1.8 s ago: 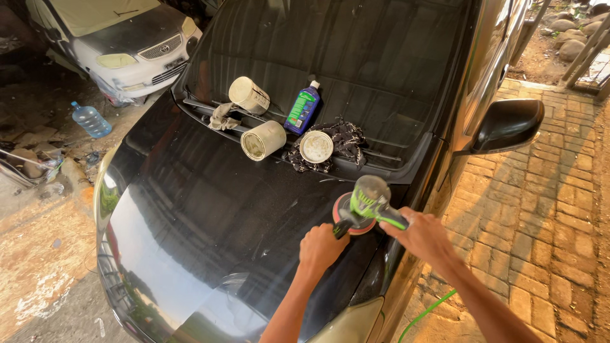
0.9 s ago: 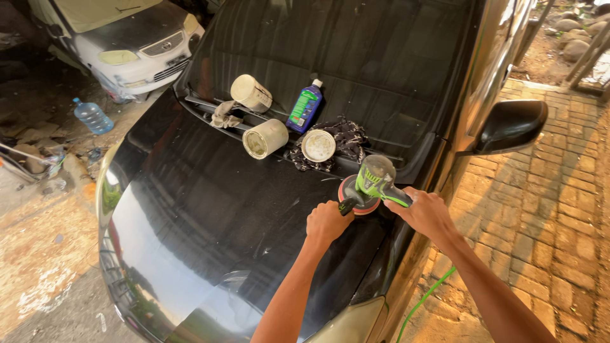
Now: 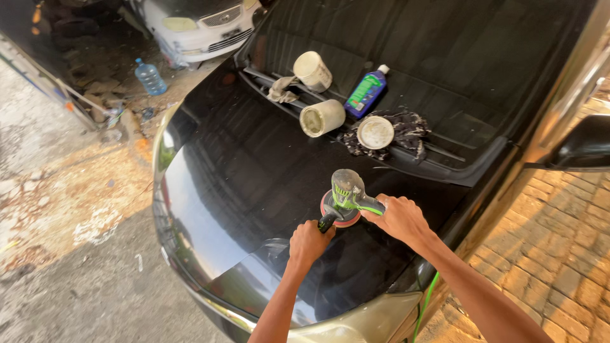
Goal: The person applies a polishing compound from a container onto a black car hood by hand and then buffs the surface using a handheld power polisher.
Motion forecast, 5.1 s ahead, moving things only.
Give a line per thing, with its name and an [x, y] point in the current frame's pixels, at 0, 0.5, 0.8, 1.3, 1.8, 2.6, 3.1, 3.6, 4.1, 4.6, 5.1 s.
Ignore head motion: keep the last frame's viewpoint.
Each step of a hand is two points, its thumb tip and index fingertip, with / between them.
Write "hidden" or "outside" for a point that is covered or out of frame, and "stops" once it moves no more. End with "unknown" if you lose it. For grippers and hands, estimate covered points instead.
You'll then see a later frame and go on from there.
green and black power polisher: [346, 199] [290, 239] [296, 241] [344, 215] [293, 242] [294, 246] [260, 263] [274, 264] [340, 213] [382, 179] [421, 172]
left hand: [335, 227]/[319, 232] [286, 269]/[275, 280] [291, 271]/[280, 280] [332, 245]/[317, 249] [289, 270]/[277, 281] [288, 274]/[277, 284] [256, 290]/[244, 304] [270, 294]/[258, 306] [329, 241]/[314, 246] [364, 206]/[348, 209] [398, 196]/[379, 200]
right hand: [363, 213]/[376, 205] [308, 251]/[321, 240] [314, 254]/[327, 243] [362, 232]/[376, 226] [309, 253]/[327, 247] [311, 258]/[328, 253] [273, 274]/[291, 266] [288, 276]/[303, 267] [358, 228]/[374, 223] [399, 195]/[412, 188] [437, 192]/[453, 184]

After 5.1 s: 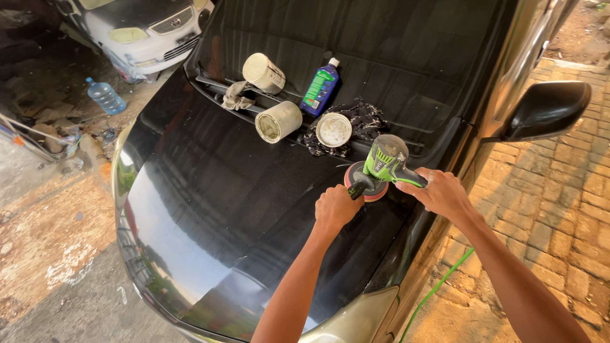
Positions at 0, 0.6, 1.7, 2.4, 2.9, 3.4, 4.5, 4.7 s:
green and black power polisher: [381, 167] [419, 176] [320, 273] [265, 329] [330, 298] [321, 316] [295, 326] [287, 330]
left hand: [362, 194]/[346, 201] [395, 203]/[378, 205] [306, 305]/[290, 310] outside [315, 333]/[298, 338] outside outside outside
right hand: [399, 187]/[415, 175] [440, 200]/[454, 196] [338, 296]/[354, 285] outside [353, 328]/[366, 309] outside/[354, 336] outside outside

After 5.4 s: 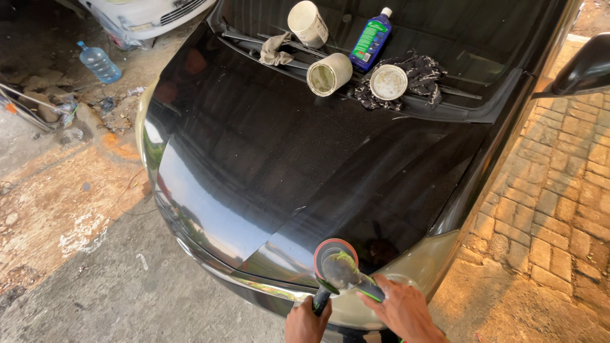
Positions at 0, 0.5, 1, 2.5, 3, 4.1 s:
green and black power polisher: [338, 269] [394, 234] [439, 199] [359, 239] [432, 189] [407, 116]
left hand: [329, 302]/[315, 306] [380, 265]/[361, 272] [424, 229]/[403, 235] [350, 273]/[334, 279] [418, 219]/[398, 224] [393, 144]/[375, 149]
right hand: [361, 295]/[374, 280] [419, 261]/[434, 252] [469, 223]/[483, 216] [385, 261]/[400, 257] [459, 211]/[471, 208] [428, 129]/[441, 123]

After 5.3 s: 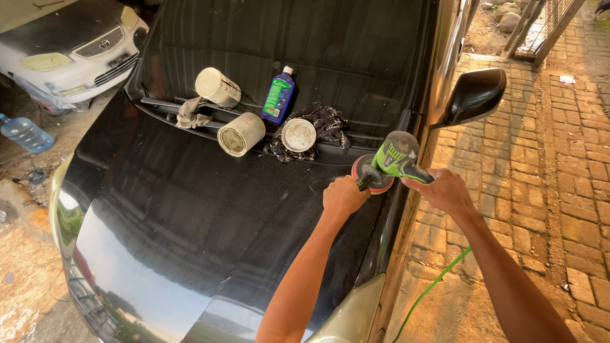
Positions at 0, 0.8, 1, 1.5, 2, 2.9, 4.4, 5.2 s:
green and black power polisher: [389, 163] [316, 171] [297, 173] [310, 179] [356, 180] [334, 188] [355, 198] [337, 203]
left hand: [367, 190]/[352, 191] [300, 198]/[289, 204] [282, 202]/[270, 207] [295, 208]/[284, 212] [336, 207]/[323, 210] [315, 217]/[303, 220] [332, 228]/[319, 228] [313, 233]/[301, 234]
right hand: [405, 183]/[420, 185] [330, 186]/[350, 176] [311, 188]/[330, 179] [324, 196]/[345, 185] [372, 199]/[391, 193] [348, 208]/[367, 203] [370, 221]/[391, 215] [350, 228]/[375, 220]

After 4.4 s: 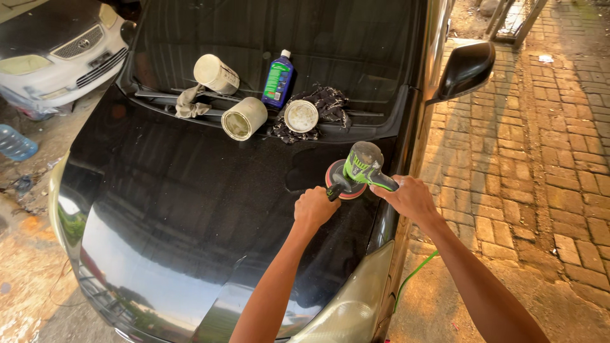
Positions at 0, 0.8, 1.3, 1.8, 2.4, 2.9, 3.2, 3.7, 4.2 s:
green and black power polisher: [357, 171] [341, 176] [295, 188] [293, 199] [357, 191] [365, 195] [333, 197] [278, 209] [311, 218]
left hand: [337, 200]/[325, 202] [320, 206]/[308, 209] [279, 216]/[268, 221] [276, 229]/[266, 235] [335, 221]/[322, 222] [339, 221]/[329, 224] [313, 226]/[300, 228] [264, 240]/[251, 245] [294, 251]/[280, 255]
right hand: [374, 190]/[392, 185] [356, 197]/[378, 190] [310, 203]/[329, 196] [308, 215]/[326, 207] [372, 213]/[393, 204] [381, 220]/[399, 220] [349, 218]/[370, 209] [293, 224]/[310, 215] [327, 237]/[347, 233]

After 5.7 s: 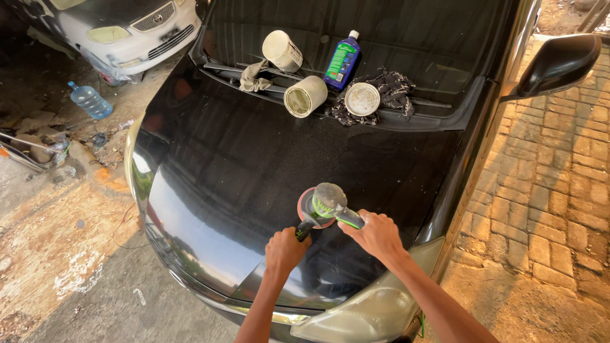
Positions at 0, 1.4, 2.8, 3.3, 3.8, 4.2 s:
green and black power polisher: [325, 206] [388, 235] [392, 257] [369, 267] [312, 264] [351, 283]
left hand: [309, 237]/[296, 239] [362, 262]/[347, 262] [367, 285]/[350, 285] [344, 296]/[329, 296] [295, 295]/[281, 301] [328, 316]/[315, 317]
right hand: [341, 223]/[360, 221] [407, 269]/[426, 252] [420, 296]/[404, 280] [387, 303]/[405, 293] [327, 292]/[348, 290] [370, 318]/[385, 312]

